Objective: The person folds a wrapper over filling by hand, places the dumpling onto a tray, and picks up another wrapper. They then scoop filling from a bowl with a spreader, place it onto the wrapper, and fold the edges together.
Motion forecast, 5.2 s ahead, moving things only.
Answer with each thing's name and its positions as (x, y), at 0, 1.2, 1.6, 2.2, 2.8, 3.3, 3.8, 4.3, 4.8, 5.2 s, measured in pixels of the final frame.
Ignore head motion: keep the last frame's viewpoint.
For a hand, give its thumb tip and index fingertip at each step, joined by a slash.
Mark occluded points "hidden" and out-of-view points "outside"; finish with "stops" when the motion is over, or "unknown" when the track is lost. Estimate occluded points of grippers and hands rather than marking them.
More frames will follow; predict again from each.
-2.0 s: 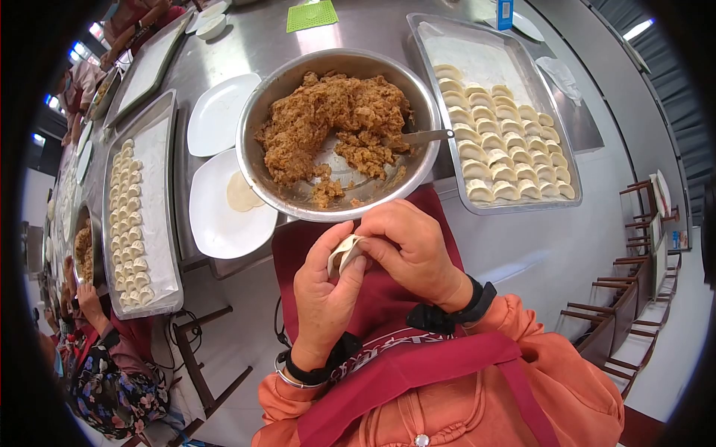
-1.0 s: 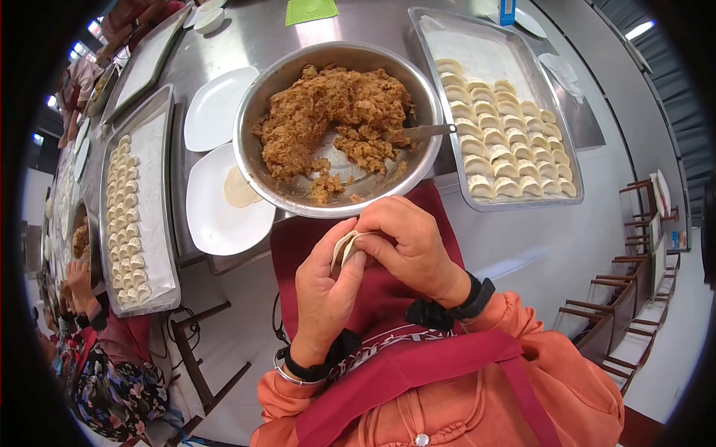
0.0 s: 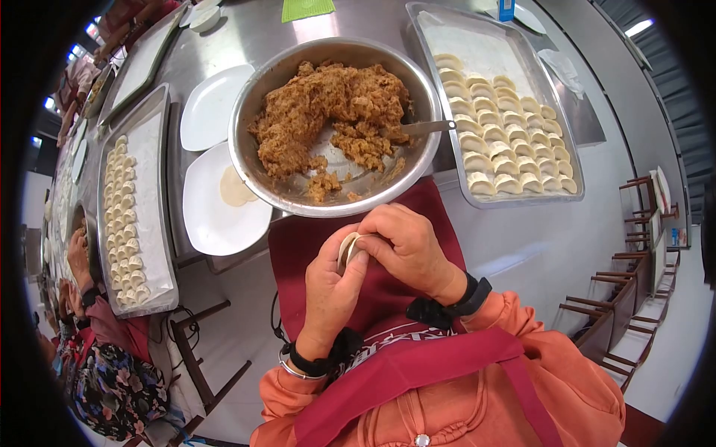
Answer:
left hand: (363, 251)/(361, 227) (363, 257)/(353, 221) (364, 256)/(347, 218) (361, 256)/(354, 224) (359, 254)/(347, 220) (358, 255)/(348, 219) (361, 253)/(347, 220) (355, 254)/(349, 222) (355, 253)/(339, 217) (349, 252)/(347, 222)

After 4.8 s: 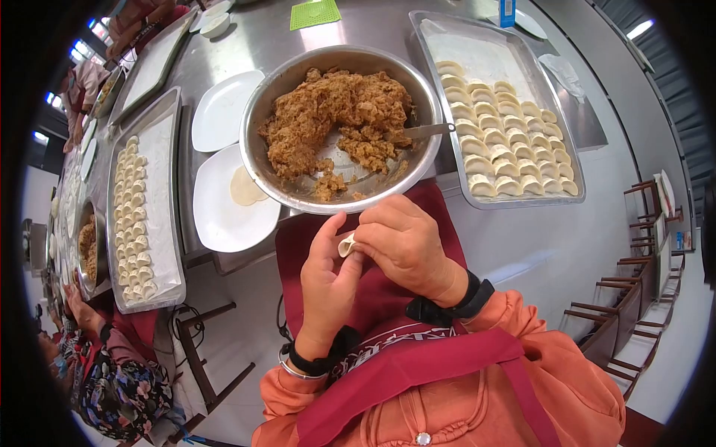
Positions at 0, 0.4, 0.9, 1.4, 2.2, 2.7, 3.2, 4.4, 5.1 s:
left hand: (358, 248)/(344, 214) (353, 248)/(351, 220) (354, 250)/(346, 215) (356, 246)/(357, 221) (365, 254)/(347, 216) (369, 250)/(347, 215) (371, 254)/(343, 214) (363, 256)/(355, 223) (355, 261)/(362, 223)

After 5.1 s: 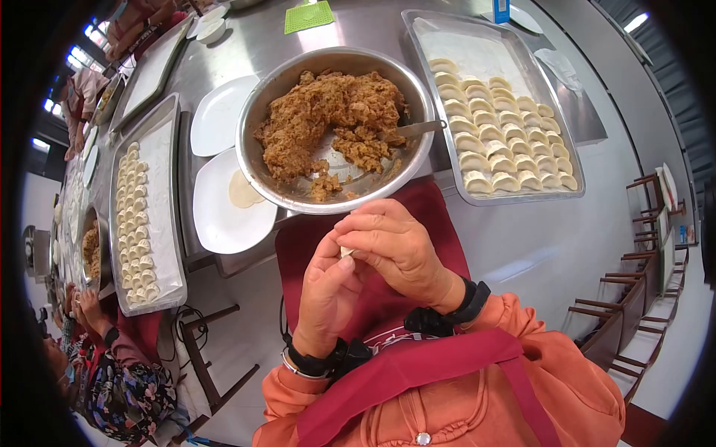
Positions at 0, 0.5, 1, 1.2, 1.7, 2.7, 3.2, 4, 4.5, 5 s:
filled dumpling: (347, 253) (349, 247) (352, 244) (349, 246) (381, 248) (509, 67) (471, 67) stops
left hand: (347, 260)/(355, 222) (328, 255)/(350, 220) (321, 249)/(347, 214) (318, 250)/(348, 217) (384, 260)/(388, 225) (390, 252)/(398, 235) (375, 240)/(382, 228) (357, 240)/(364, 228) (288, 246)/(294, 240) (229, 200)/(231, 203)
right hand: (355, 255)/(345, 239) (355, 254)/(342, 229) (358, 250)/(347, 221) (359, 252)/(348, 221) (397, 259)/(390, 228) (509, 76)/(508, 65) (473, 71)/(471, 64) (479, 87)/(473, 75) (389, 266)/(386, 263) (387, 232)/(382, 235)

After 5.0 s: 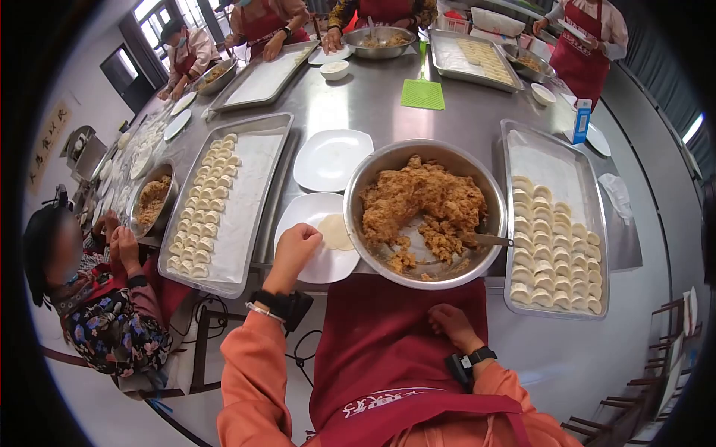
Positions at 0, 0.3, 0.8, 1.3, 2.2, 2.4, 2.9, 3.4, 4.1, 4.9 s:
round dough wrapper: (336, 232) (338, 232) (341, 236) (333, 231) (343, 288) (347, 291) (357, 295) (364, 293) (372, 293) (375, 296)
flat metal spreader: (489, 240) (489, 240) (489, 240) (489, 240) (482, 240) (478, 236) (444, 251) (425, 264) (390, 287) (395, 303)
left hand: (319, 236)/(317, 239) (328, 231)/(323, 232) (337, 223)/(337, 225) (325, 222)/(330, 222) (333, 276)/(335, 265) (337, 278)/(342, 268) (345, 283)/(354, 273) (351, 284)/(364, 274) (353, 283)/(373, 272) (353, 285)/(374, 274)
right hand: (434, 311)/(428, 312) (435, 311)/(428, 312) (435, 310)/(429, 311) (434, 311)/(429, 312) (496, 251)/(499, 237) (493, 241)/(496, 239) (463, 247)/(462, 246) (444, 263)/(442, 261) (428, 302)/(415, 286) (426, 306)/(422, 298)

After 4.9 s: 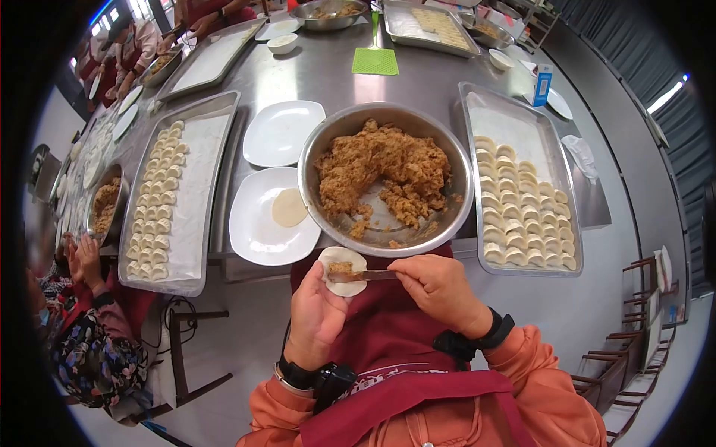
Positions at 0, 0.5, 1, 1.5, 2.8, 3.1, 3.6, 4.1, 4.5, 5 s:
round dough wrapper: (342, 272) (345, 274) (344, 275) (344, 276) (347, 274) (350, 275) (350, 276) (358, 284) (355, 282) (360, 286)
flat metal spreader: (365, 276) (375, 272) (407, 232) (382, 229) (369, 272) (374, 267) (379, 269) (380, 277) (380, 278) (384, 286)
right hand: (400, 276)/(395, 268) (409, 268)/(402, 263) (433, 233)/(428, 226) (407, 227)/(405, 221) (421, 289)/(409, 274) (426, 281)/(415, 270) (423, 278)/(417, 268) (416, 272)/(413, 270) (423, 278)/(421, 272) (420, 277)/(418, 273)

